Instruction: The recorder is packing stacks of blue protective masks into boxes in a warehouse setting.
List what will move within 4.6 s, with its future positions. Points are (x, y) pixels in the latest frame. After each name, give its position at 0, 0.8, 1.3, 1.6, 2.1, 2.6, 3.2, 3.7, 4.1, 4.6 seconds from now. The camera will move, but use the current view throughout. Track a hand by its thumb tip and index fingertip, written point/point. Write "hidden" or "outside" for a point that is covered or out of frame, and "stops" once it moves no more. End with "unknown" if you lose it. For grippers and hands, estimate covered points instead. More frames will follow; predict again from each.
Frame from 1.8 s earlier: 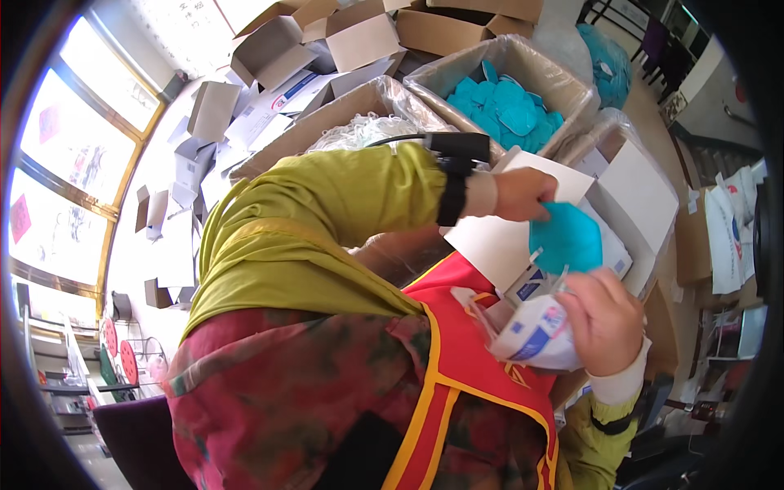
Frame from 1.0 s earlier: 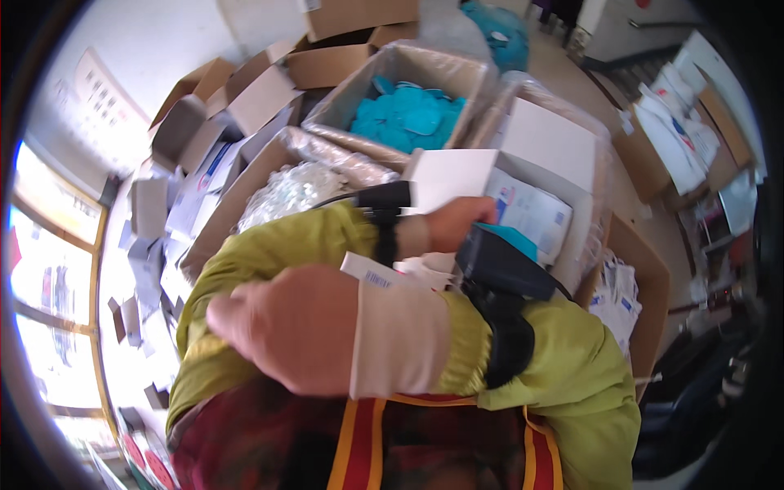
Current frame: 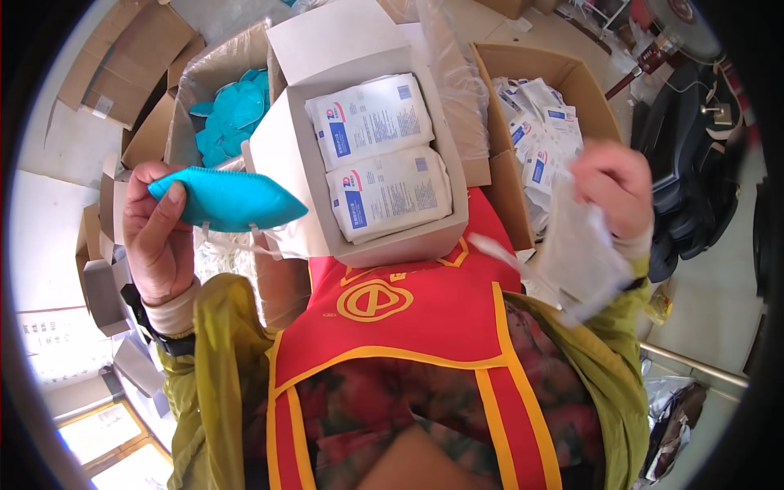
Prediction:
stack of teal folded masks: (229, 200) (346, 216) (331, 193) (308, 207) (335, 247) (357, 250) (335, 283) (339, 283) (222, 287) (262, 250)
torn white mask wrappers: (581, 255) (556, 300) (408, 148) (418, 147) (432, 239) (414, 278) (436, 250) (427, 257) (467, 154) (410, 154)
white and blue mask packet: (370, 119) (370, 119) (338, 119) (355, 120) (342, 161) (358, 199) (382, 207) (380, 213) (435, 111) hidden
left hand: (169, 190)/(164, 170) (311, 192)/(303, 179) (342, 204)/(338, 189) (249, 170)/(269, 173) (342, 168)/(336, 156) (326, 151)/(342, 171) (362, 209)/(365, 192) (348, 208)/(345, 191) (173, 208)/(169, 196) (183, 185)/(234, 215)
right hand: (582, 186)/(570, 172) (501, 238)/(500, 242) (359, 108)/(347, 86) (374, 107)/(371, 94) (366, 158)/(361, 149) (378, 218)/(376, 219) (392, 175)/(407, 166) (386, 183)/(402, 177) (448, 68)/(450, 72) (360, 116)/(360, 102)

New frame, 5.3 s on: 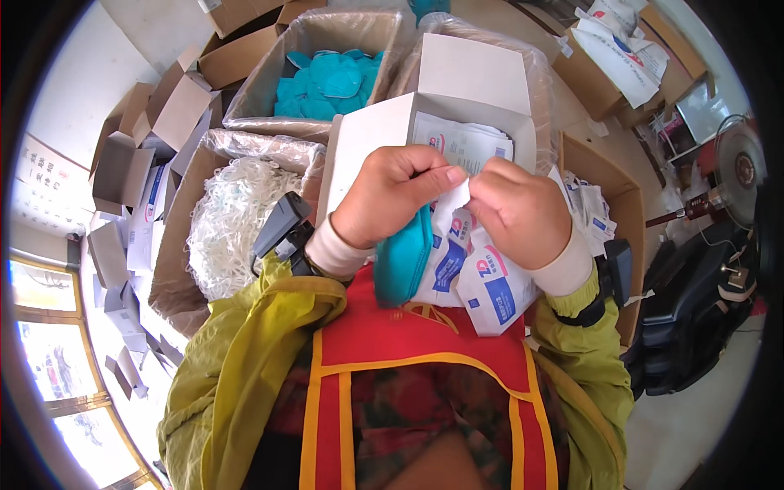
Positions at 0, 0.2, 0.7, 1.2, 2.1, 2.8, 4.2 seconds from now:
stack of teal folded masks: (402, 255) (401, 264) (363, 228) (383, 270) (339, 213) (411, 248) (355, 240)
torn white mask wrappers: (495, 289) (482, 303) (523, 302) (524, 300) (486, 204) (512, 283) (571, 283)
white and blue mask packet: (446, 233) (443, 239) (482, 225) (479, 249) hidden hidden hidden
white and blue mask packet: (466, 140) (466, 140) (466, 140) (466, 140) (438, 151) (467, 210) (543, 218)
left hand: (456, 175)/(450, 188) (445, 165)/(442, 190) (396, 144)/(390, 145) (434, 191)/(439, 188) (323, 107)/(324, 155) (465, 179)/(460, 172) (383, 155)/(396, 142)
right hand: (473, 204)/(486, 203) (471, 246)/(478, 243) (532, 238)/(536, 233) (530, 227)/(539, 226) (456, 143)/(464, 132) (475, 188)/(494, 186) (612, 219)/(608, 221)

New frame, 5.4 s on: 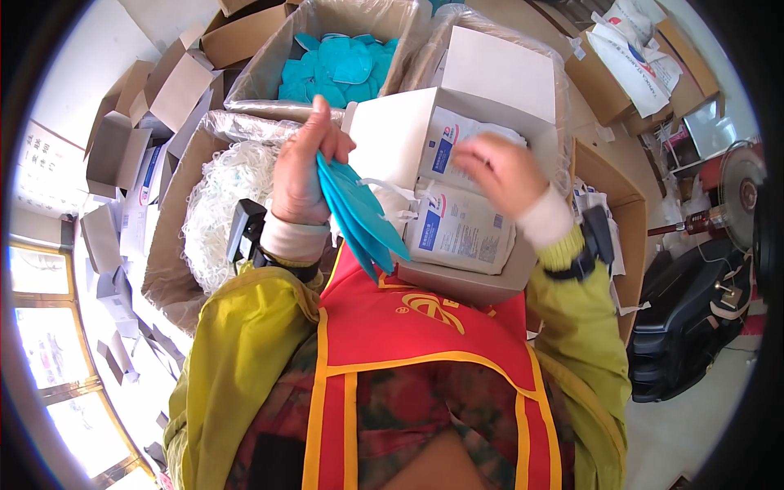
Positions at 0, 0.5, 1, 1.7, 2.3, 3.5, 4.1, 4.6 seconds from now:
stack of teal folded masks: (361, 214) (383, 225) (435, 264) (400, 238) (419, 293) (416, 234) (439, 263) (395, 228)
white and blue mask packet: (472, 147) (469, 161) (496, 233) (537, 263) (491, 255) (521, 252) (496, 302) (540, 289)
white and blue mask packet: hidden hidden (506, 159) (506, 159) (506, 159) (492, 170) (505, 224) (548, 246)
left hand: (317, 102)/(325, 152) (410, 137)/(398, 128) (494, 183)/(483, 190) (447, 160)/(432, 161) (478, 235)/(491, 221) (472, 172)/(471, 157) (479, 160)/(473, 182) (443, 151)/(435, 138)
right hand: (460, 175)/(460, 155) (486, 146)/(492, 137) (504, 204)/(521, 198) (568, 231)/(578, 232) (525, 228)/(530, 230) (510, 180)/(523, 172) (506, 275)/(512, 274) (576, 229)/(581, 233)

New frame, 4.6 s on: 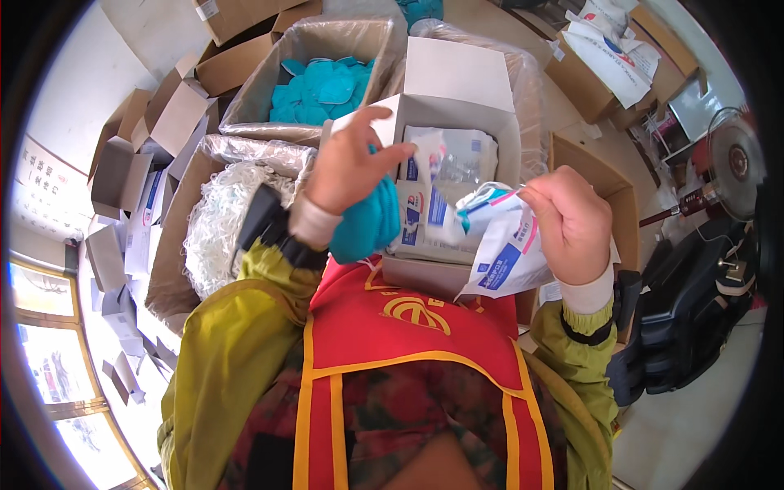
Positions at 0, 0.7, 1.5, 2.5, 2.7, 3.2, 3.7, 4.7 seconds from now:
stack of teal folded masks: (365, 220) (394, 250) (415, 210) (425, 282) (426, 269) (440, 144) (438, 66) (402, 266)
white and blue mask packet: (505, 260) (520, 251) hidden hidden hidden hidden hidden hidden
white and blue mask packet: (496, 211) (512, 218) hidden hidden hidden hidden hidden hidden
left hand: (401, 146)/(394, 137) (431, 172)/(437, 163) (432, 108)/(436, 113) (425, 287)/(415, 234) (414, 250)/(398, 207) (452, 207)/(461, 144) (428, 96)/(429, 90) (350, 275)/(385, 245)
right hand: (527, 194)/(532, 196) (567, 193)/(562, 191) (526, 156)/(526, 127) (442, 299)/(448, 228) (440, 277)/(445, 214) (476, 154)/(461, 42) (459, 181)/(448, 152) (476, 240)/(468, 225)

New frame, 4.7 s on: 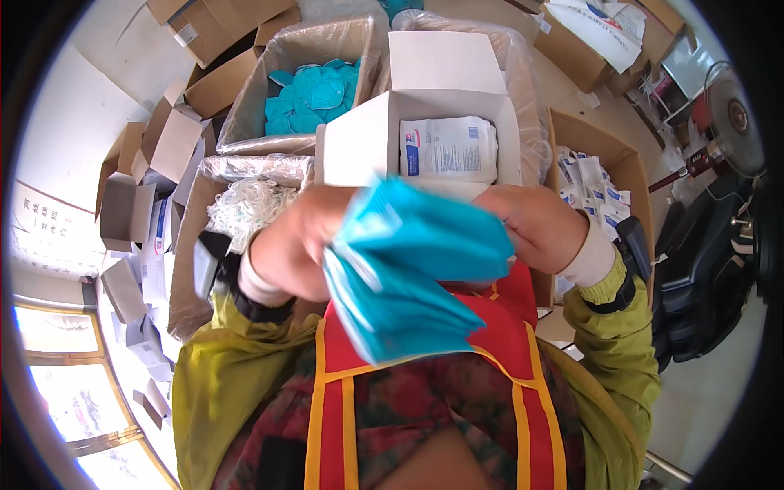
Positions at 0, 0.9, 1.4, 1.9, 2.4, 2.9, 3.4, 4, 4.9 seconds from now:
stack of teal folded masks: (410, 267) (402, 275) (263, 200) (404, 284) (416, 296) stops
left hand: (358, 282)/(389, 248) (365, 270)/(381, 231) (259, 209)/(260, 184) (376, 284)/(407, 280) (384, 286)/(425, 292) (385, 286)/(426, 292) (385, 287)/(421, 288) (382, 286)/(422, 283) (380, 285)/(421, 279)
right hand: (483, 232)/(473, 217) (503, 291)/(526, 280) (630, 267)/(627, 276) (493, 199)/(475, 213) (436, 255)/(431, 254) (438, 262)/(439, 270) (445, 290)/(434, 282) (440, 254)/(431, 258) (450, 271)/(430, 265)

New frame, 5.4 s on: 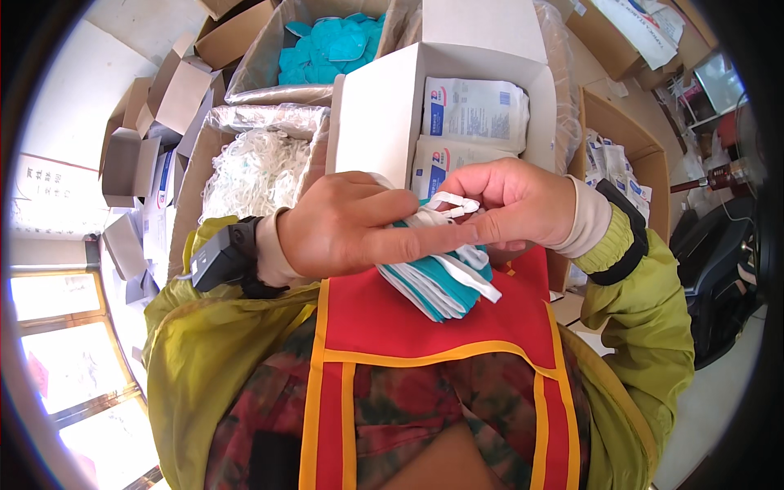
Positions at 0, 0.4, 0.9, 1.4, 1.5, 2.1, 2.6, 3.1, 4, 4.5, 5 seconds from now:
stack of teal folded masks: (435, 265) (435, 271) (436, 271) (439, 278) (439, 277) (440, 275) (423, 250) (230, 122) (306, 48) (307, 1) (332, 11)
left hand: (398, 251)/(447, 233) (396, 264)/(434, 255) (396, 264)/(433, 252) (400, 264)/(437, 259) (399, 264)/(436, 259) (401, 262)/(438, 255) (387, 248)/(414, 203) (226, 120)/(225, 112) (269, 74)/(339, 55) (262, 19)/(324, 28) (275, 18)/(329, 10)
right hand: (462, 234)/(435, 224) (459, 218)/(437, 215) (462, 189)/(443, 198) (472, 241)/(439, 223) (471, 237)/(451, 225) (460, 232)/(452, 240) (496, 260)/(505, 255) (655, 240)/(648, 265) (408, 145)/(380, 207) (454, 189)/(419, 219) (448, 212)/(429, 221)

